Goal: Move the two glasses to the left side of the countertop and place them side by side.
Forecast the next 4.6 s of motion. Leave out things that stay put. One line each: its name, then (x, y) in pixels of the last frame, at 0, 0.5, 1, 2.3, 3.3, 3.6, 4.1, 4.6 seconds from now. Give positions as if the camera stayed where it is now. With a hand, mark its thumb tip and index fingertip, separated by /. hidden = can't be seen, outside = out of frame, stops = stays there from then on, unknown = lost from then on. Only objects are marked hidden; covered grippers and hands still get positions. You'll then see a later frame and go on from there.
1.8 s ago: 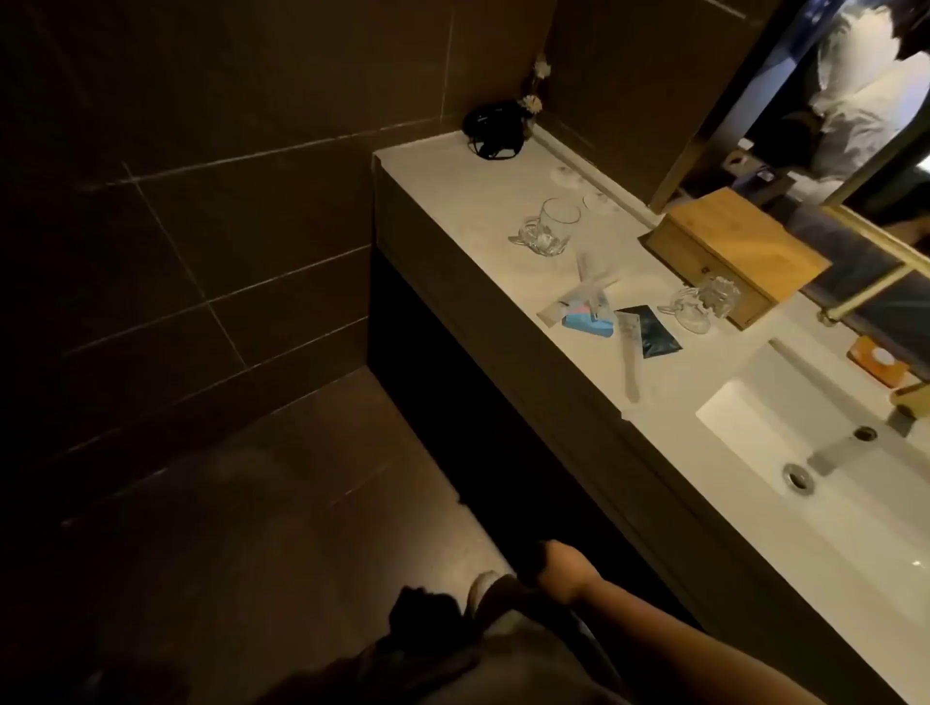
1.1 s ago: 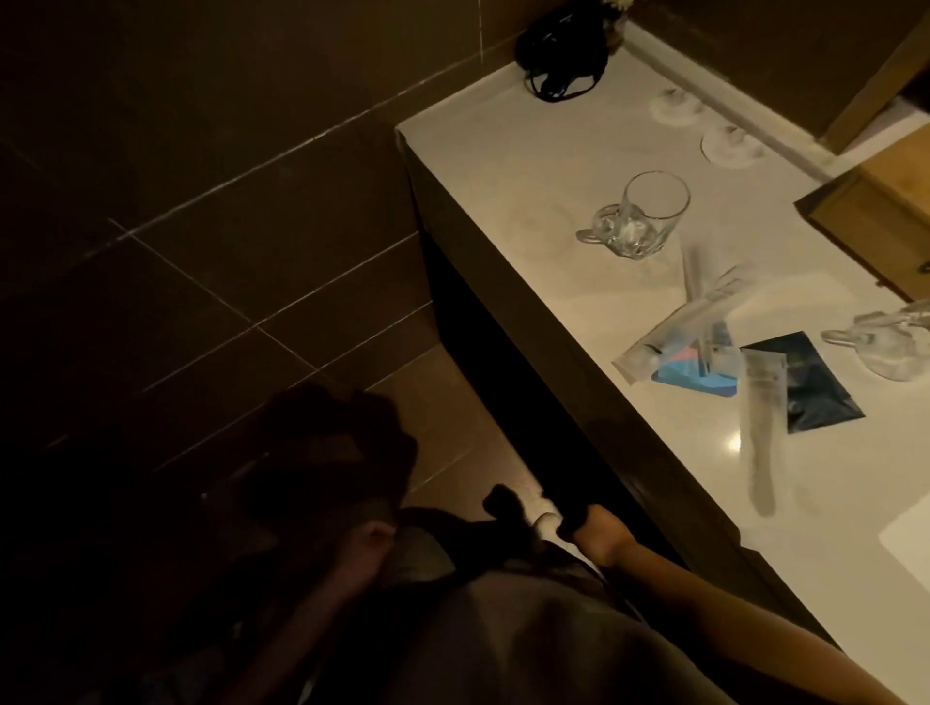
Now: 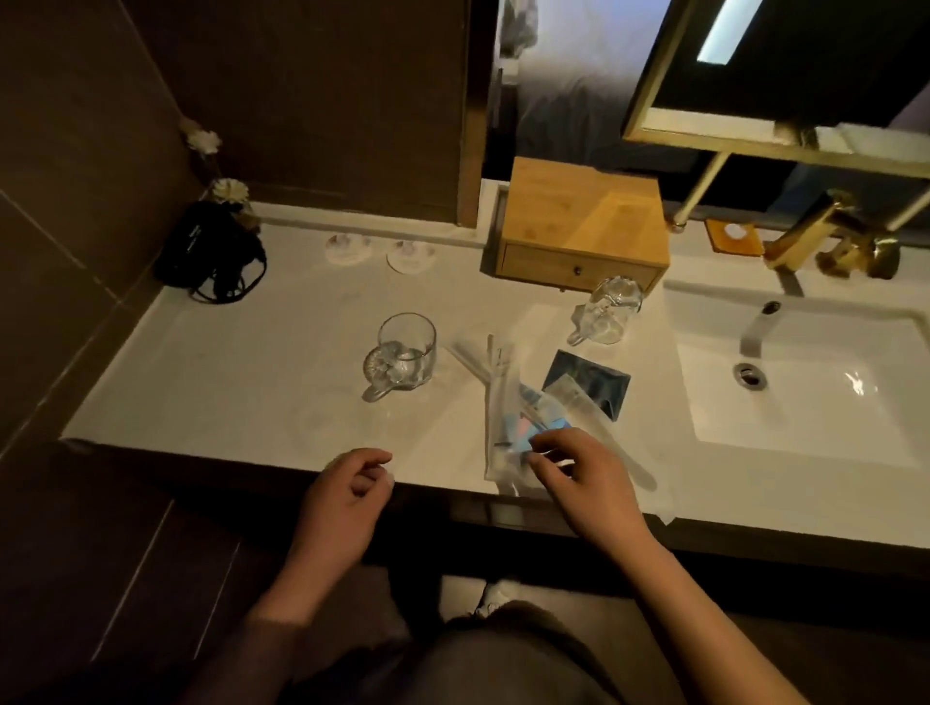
clear glass mug: (405, 352) (404, 351) (407, 354) (392, 336) (347, 323) (317, 304) (315, 245) (333, 230)
clear glass mug: (609, 311) (619, 296) (626, 297) (549, 300) (503, 293) (438, 282) (408, 241) (416, 240)
left hand: (385, 480)/(392, 463) (391, 374)/(383, 367) (386, 372)/(389, 379) (376, 361)/(378, 365) (327, 345)/(333, 355) (293, 319)/(302, 329) (294, 267)/(293, 277) (314, 247)/(312, 250)
right hand: (530, 454)/(526, 444) (575, 327)/(561, 312) (586, 326)/(590, 324) (569, 317)/(575, 318) (517, 298)/(518, 307) (451, 285)/(453, 291) (416, 243)/(419, 254) (422, 242)/(424, 253)

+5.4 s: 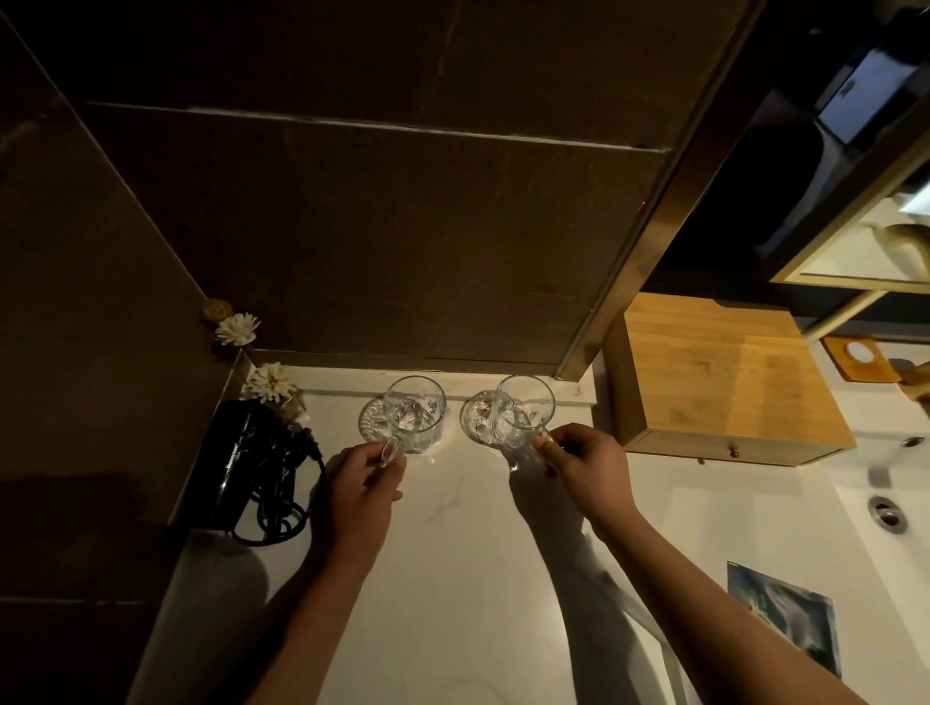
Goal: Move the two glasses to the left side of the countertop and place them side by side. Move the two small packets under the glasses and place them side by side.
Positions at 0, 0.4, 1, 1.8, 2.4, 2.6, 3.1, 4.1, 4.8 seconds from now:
small blue and pink packet: (761, 703) (761, 703) (761, 703) (761, 703) (761, 703) (761, 703) (761, 703) (761, 703) outside
left hand: (396, 456)/(393, 446) (381, 462)/(390, 449) (400, 453)/(399, 443) (420, 458)/(422, 456) (411, 473)/(405, 454) (414, 472)/(412, 464) (415, 472)/(413, 461) (418, 470)/(409, 456) outside/(803, 666)
right hand: (535, 435)/(539, 449) (529, 433)/(530, 449) (529, 490)/(542, 477) (513, 525)/(536, 495) (529, 461)/(540, 439) (523, 456)/(520, 460) (511, 456)/(508, 457) (540, 482)/(543, 467) (814, 633)/(807, 578)

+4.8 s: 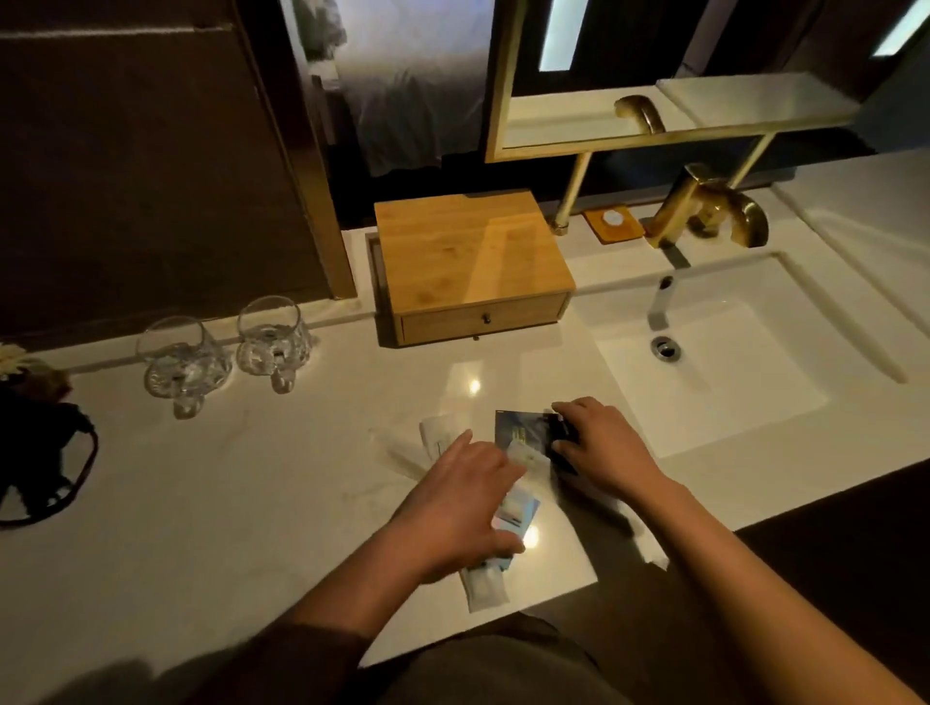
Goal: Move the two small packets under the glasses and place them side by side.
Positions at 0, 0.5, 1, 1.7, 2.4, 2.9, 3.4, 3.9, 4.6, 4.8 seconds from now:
small blue and pink packet: (513, 523) (522, 486) (537, 441) (202, 509) (183, 476) (192, 454) (191, 451) stops
dark square sachet: (532, 436) (542, 422) (582, 393) (329, 441) (303, 416) (304, 408) (266, 440) (273, 453) (267, 451) (278, 434)
left hand: (529, 540)/(528, 466) (525, 513)/(517, 445) (544, 471)/(526, 413) (224, 517)/(180, 488) (213, 515)/(174, 459) (218, 495)/(182, 460) (212, 489)/(185, 462) (222, 493)/(188, 458) (211, 490)/(200, 457) (212, 490)/(201, 460)
right hand: (555, 443)/(554, 405) (546, 448)/(556, 408) (593, 394)/(603, 395) (344, 441)/(358, 445) (314, 418)/(317, 431) (336, 404)/(317, 414) (281, 451)/(280, 440) (301, 490)/(314, 426) (283, 485)/(285, 447) (281, 472)/(298, 432)

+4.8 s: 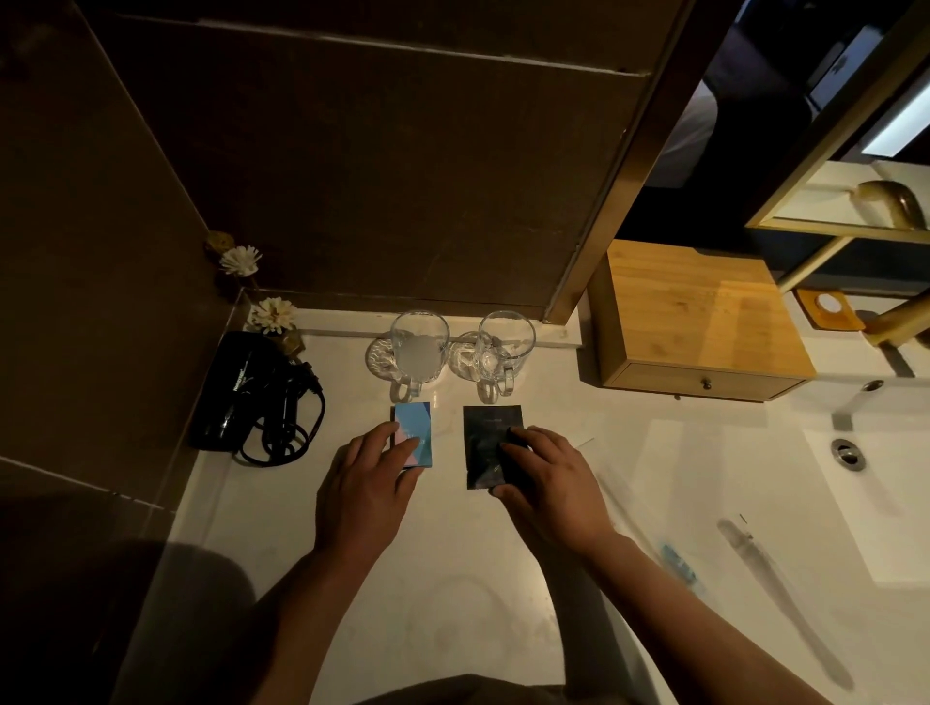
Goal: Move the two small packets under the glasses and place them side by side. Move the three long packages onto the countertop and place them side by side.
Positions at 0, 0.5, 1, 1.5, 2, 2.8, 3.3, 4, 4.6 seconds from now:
dark square sachet: (494, 446) (492, 433) (494, 425) stops
long wrapped toothbrush with dark bristles: hidden hidden hidden hidden hidden (673, 601) (646, 599) (580, 562) (414, 617)
long wrapped toothbrush with light bristles: (647, 526) (647, 526) (647, 526) (647, 526) (647, 526) (657, 540) (652, 530) (711, 542) (641, 538)
left hand: (412, 479)/(409, 448) (408, 486)/(411, 457) (410, 480)/(413, 454) (412, 479)/(413, 454) (405, 481)/(407, 449) (662, 572)/(675, 536) (642, 610)/(635, 600) (557, 556)/(561, 567) (411, 592)/(394, 579)
right hand: (495, 486)/(504, 448) (502, 467)/(503, 439) (499, 456)/(504, 426) (498, 454)/(504, 422) (516, 452)/(520, 422) (716, 601)/(711, 583) (713, 582)/(713, 598) (761, 575)/(774, 582) (701, 567)/(710, 573)

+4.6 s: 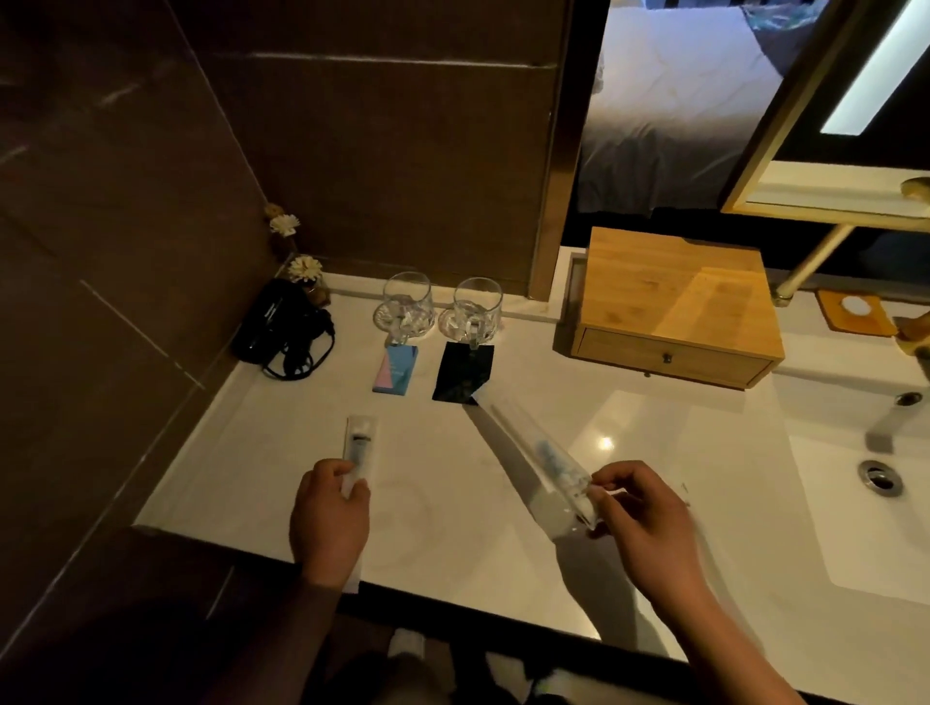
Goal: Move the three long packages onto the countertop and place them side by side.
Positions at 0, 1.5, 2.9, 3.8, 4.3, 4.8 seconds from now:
long wrapped toothbrush with dark bristles: (353, 494) (334, 465) (346, 478) (354, 476) stops
long wrapped toothbrush with light bristles: (539, 455) (447, 482) (417, 491) stops
left hand: (360, 483)/(350, 471) (408, 504)/(410, 497) (358, 474)/(361, 439) (362, 472)/(365, 439) (360, 472)/(361, 441) (341, 463)/(344, 433)
right hand: (594, 492)/(592, 490) (470, 447)/(466, 452) (421, 476)/(426, 472) (424, 476)/(427, 471) (424, 476)/(428, 470) (429, 467)/(438, 459)

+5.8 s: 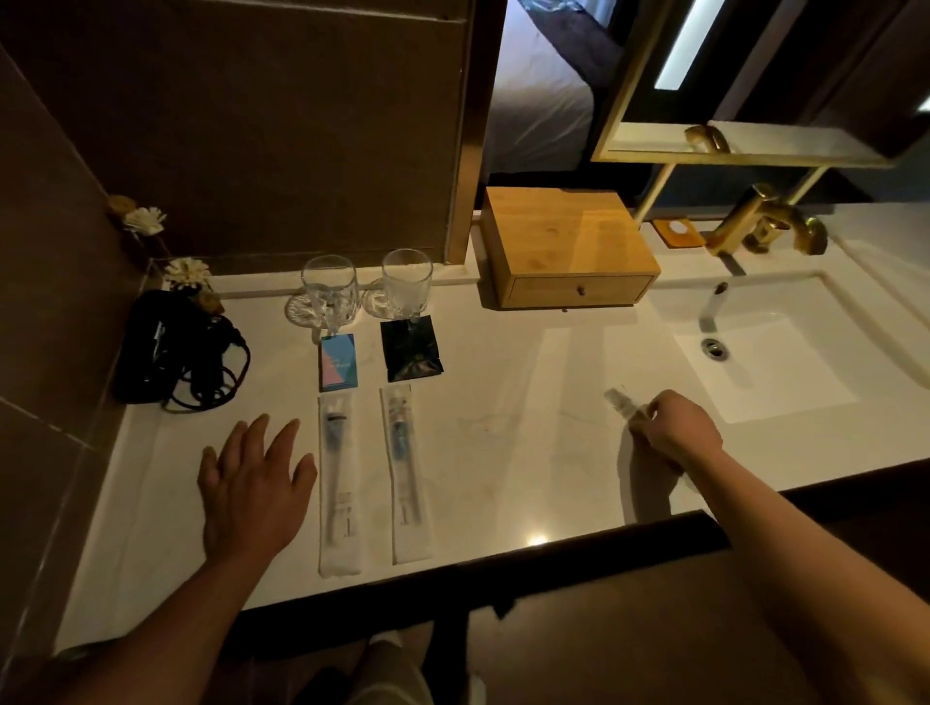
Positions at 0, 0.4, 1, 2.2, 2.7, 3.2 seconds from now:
long wrapped comb: (654, 439) (630, 451) (490, 474) (462, 459) stops
right hand: (635, 420)/(653, 424) (596, 422)/(621, 416) (491, 448)/(502, 435) (443, 432)/(456, 427) (443, 434)/(455, 427) (458, 422)/(464, 423)

